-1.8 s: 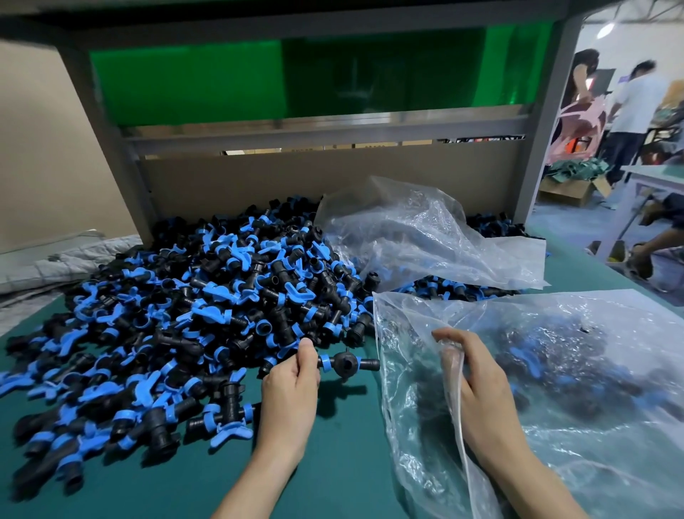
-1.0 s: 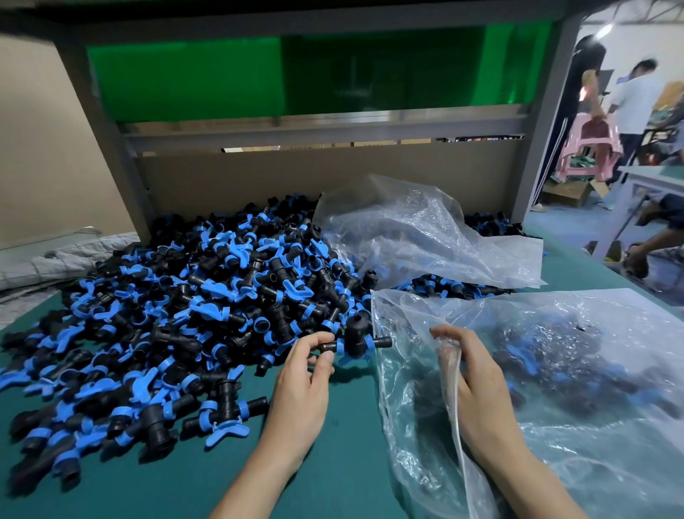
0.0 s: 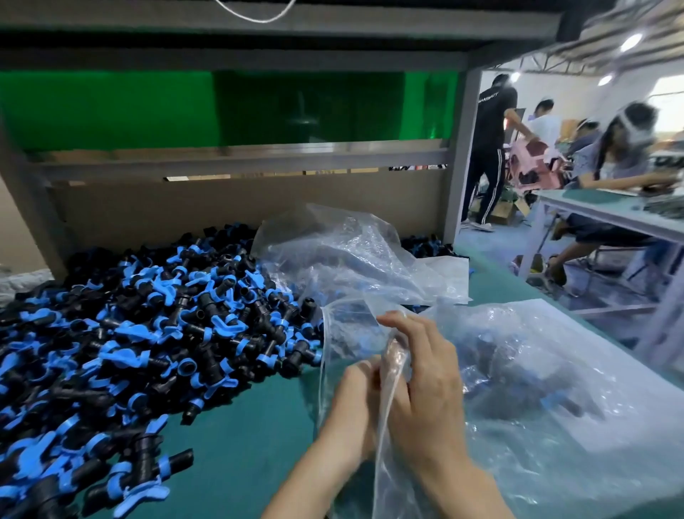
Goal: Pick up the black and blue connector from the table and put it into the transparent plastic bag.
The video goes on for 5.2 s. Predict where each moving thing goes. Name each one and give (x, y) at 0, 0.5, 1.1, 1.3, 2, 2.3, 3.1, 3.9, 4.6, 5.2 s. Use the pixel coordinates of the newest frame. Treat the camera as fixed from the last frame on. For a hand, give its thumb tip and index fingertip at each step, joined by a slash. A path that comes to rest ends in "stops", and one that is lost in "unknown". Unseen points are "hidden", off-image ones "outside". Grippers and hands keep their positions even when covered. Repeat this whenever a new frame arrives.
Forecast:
transparent plastic bag: (492, 405) (470, 400) (452, 414) (455, 414) (452, 411) (447, 410) (452, 409) (467, 401) (453, 405) (450, 405)
black and blue connector: (144, 469) (144, 469) (269, 444) (297, 439) (260, 379) (266, 377) (284, 378) hidden hidden hidden
left hand: (379, 377)/(394, 390) (278, 410)/(302, 396) (255, 450)/(257, 406) (234, 452)/(251, 417) (226, 377)/(233, 422) (228, 377)/(250, 422) (262, 391)/(263, 377) (401, 374)/(410, 360) (278, 389)/(265, 356) (278, 361)/(257, 356)
right hand: (393, 347)/(381, 317) (375, 360)/(361, 344) (373, 367)/(358, 358) (372, 367)/(359, 359) (372, 367)/(359, 359) (370, 366)/(357, 361) (369, 365)/(357, 359) (386, 332)/(370, 312) (363, 374)/(348, 367) (362, 374)/(348, 369)

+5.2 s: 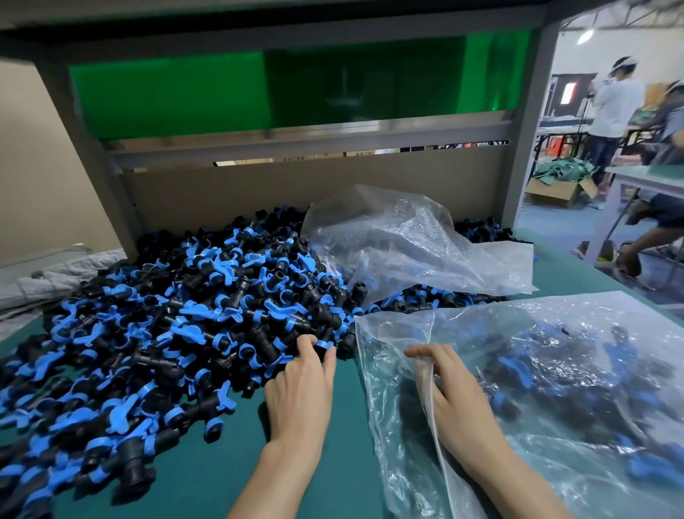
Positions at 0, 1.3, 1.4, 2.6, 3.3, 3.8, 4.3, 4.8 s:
transparent plastic bag: (519, 402) (519, 389) (518, 390) (558, 391) (539, 393) (524, 400) (522, 402) (520, 406)
black and blue connector: hidden (381, 374) (381, 373) (414, 359) hidden hidden hidden hidden
black and blue connector: hidden hidden hidden hidden hidden (288, 380) (317, 377) (314, 380)
left hand: (332, 344)/(311, 338) (360, 376)/(357, 357) (353, 378)/(353, 363) (388, 357)/(387, 378) (306, 386)/(322, 375) (262, 391)/(260, 367) (280, 361)/(288, 407) (286, 370)/(298, 407)
right hand: (419, 363)/(404, 356) (415, 377)/(402, 377) (415, 376)/(402, 379) (442, 315)/(426, 309) (418, 357)/(405, 358) (420, 363)/(406, 367) stops

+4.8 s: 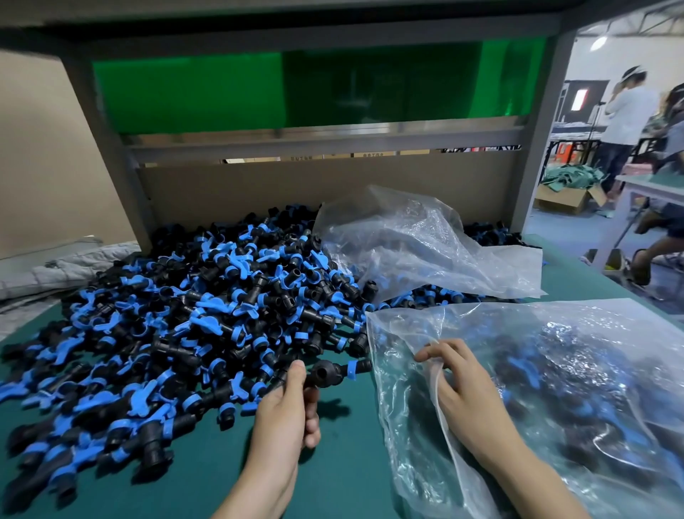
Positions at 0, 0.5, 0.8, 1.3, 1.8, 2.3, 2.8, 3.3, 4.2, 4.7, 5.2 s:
transparent plastic bag: (528, 405) (533, 405) (558, 408) (578, 412) (529, 408) (528, 410) (528, 412) (527, 412) (526, 414) (525, 415) (536, 413)
black and blue connector: (326, 373) (362, 370) (409, 372) hidden hidden hidden hidden hidden hidden hidden hidden
black and blue connector: hidden (270, 397) (270, 397) (270, 397) (275, 398) (340, 405) (336, 394) (332, 375) (308, 372) (309, 365) (325, 376)
left hand: (300, 362)/(311, 398) (337, 376)/(348, 380) (384, 378)/(395, 372) (442, 374)/(457, 368) (257, 375)/(263, 376) (314, 401)/(331, 377) (317, 397)/(319, 392) (306, 382)/(314, 389) (286, 379)/(288, 364) (285, 373)/(292, 364) (297, 378)/(303, 369)
right hand: (430, 361)/(416, 367) (430, 350)/(415, 354) (436, 328)/(424, 328) (453, 322)/(436, 316) (431, 363)/(416, 368) stops

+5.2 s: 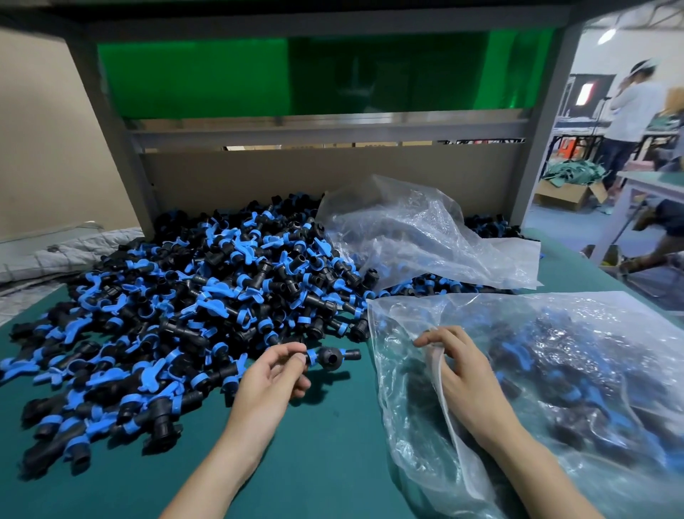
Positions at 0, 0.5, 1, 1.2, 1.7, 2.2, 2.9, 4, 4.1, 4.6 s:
transparent plastic bag: (528, 394) (592, 390) (566, 399) (540, 392) (532, 393) (527, 385) (530, 387) (528, 389) (530, 390) (542, 378)
black and blue connector: hidden hidden hidden hidden hidden hidden (324, 330) (330, 338) (328, 339) (438, 353)
left hand: (301, 358)/(307, 350) (499, 317)/(508, 341) (342, 356)/(358, 351) (313, 356)/(318, 344) (314, 350)/(322, 343) (335, 346)/(321, 329) (293, 324)/(304, 315) (305, 322)/(310, 329) (302, 320)/(308, 331) (420, 358)/(425, 349)
right hand: (430, 346)/(414, 350) (468, 299)/(451, 291) (438, 337)/(422, 336) (429, 357)/(415, 363) (429, 357)/(415, 363) (429, 357)/(414, 362) (428, 355)/(415, 362) (430, 355)/(415, 362) (430, 356)/(416, 362) (454, 326)/(441, 314)

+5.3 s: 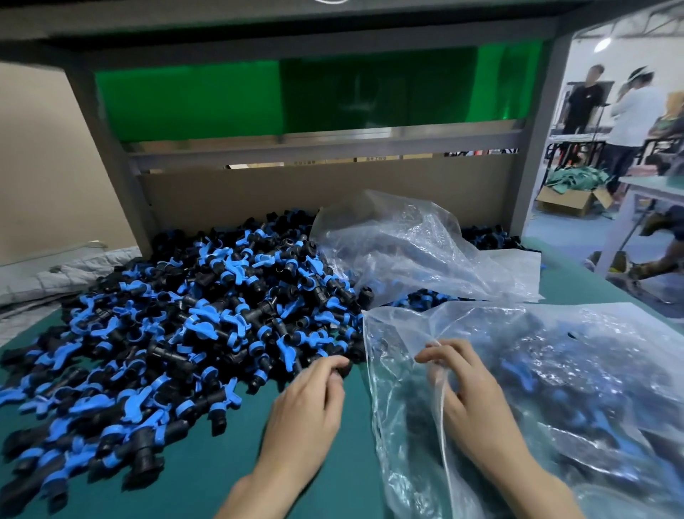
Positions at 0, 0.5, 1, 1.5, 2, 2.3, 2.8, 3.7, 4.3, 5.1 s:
transparent plastic bag: (526, 407) (526, 414) (526, 413) (525, 412) (525, 413) (530, 409) (551, 407) (529, 413) (527, 412) (521, 410)
black and blue connector: hidden (331, 360) (330, 351) (330, 342) (331, 344) (387, 382) hidden hidden hidden hidden
black and blue connector: hidden hidden hidden hidden hidden hidden (313, 343) (309, 348) (314, 370) (357, 357)
left hand: (340, 379)/(350, 364) (321, 368)/(309, 347) (306, 357)/(308, 377) (304, 355)/(314, 349) (305, 354)/(316, 350) (358, 366)/(365, 354) (477, 337)/(486, 372) (315, 366)/(303, 364) (289, 360)/(296, 361) (334, 370)/(339, 360)
right hand: (430, 369)/(416, 368) (428, 372)/(415, 375) (430, 372)/(417, 376) (430, 372)/(417, 375) (430, 371)/(416, 376) (441, 354)/(427, 354) (465, 355)/(461, 330) (427, 374)/(415, 372) stops

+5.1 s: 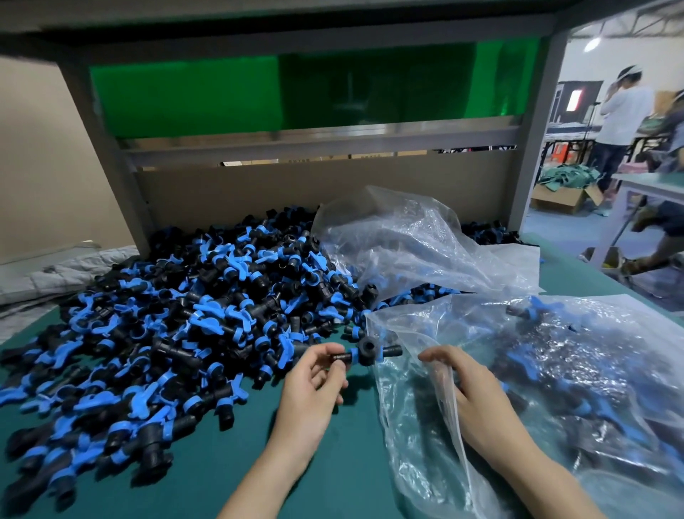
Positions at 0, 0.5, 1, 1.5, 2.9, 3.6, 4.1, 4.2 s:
transparent plastic bag: (528, 400) (526, 403) (533, 397) (562, 391) (530, 389) (528, 397) stops
black and blue connector: hidden hidden hidden (377, 338) (357, 348) (350, 366) (349, 350) (349, 349)
left hand: (341, 366)/(346, 355) (340, 365)/(345, 360) (342, 357)/(352, 360) (459, 352)/(469, 374) (354, 352)/(342, 332) (324, 347)/(326, 342) (316, 343)/(320, 341) (315, 342)/(320, 342)
right hand: (432, 366)/(418, 364) (433, 368)/(418, 365) (435, 359)/(421, 357) (459, 334)/(444, 312) (441, 356)/(428, 351) stops

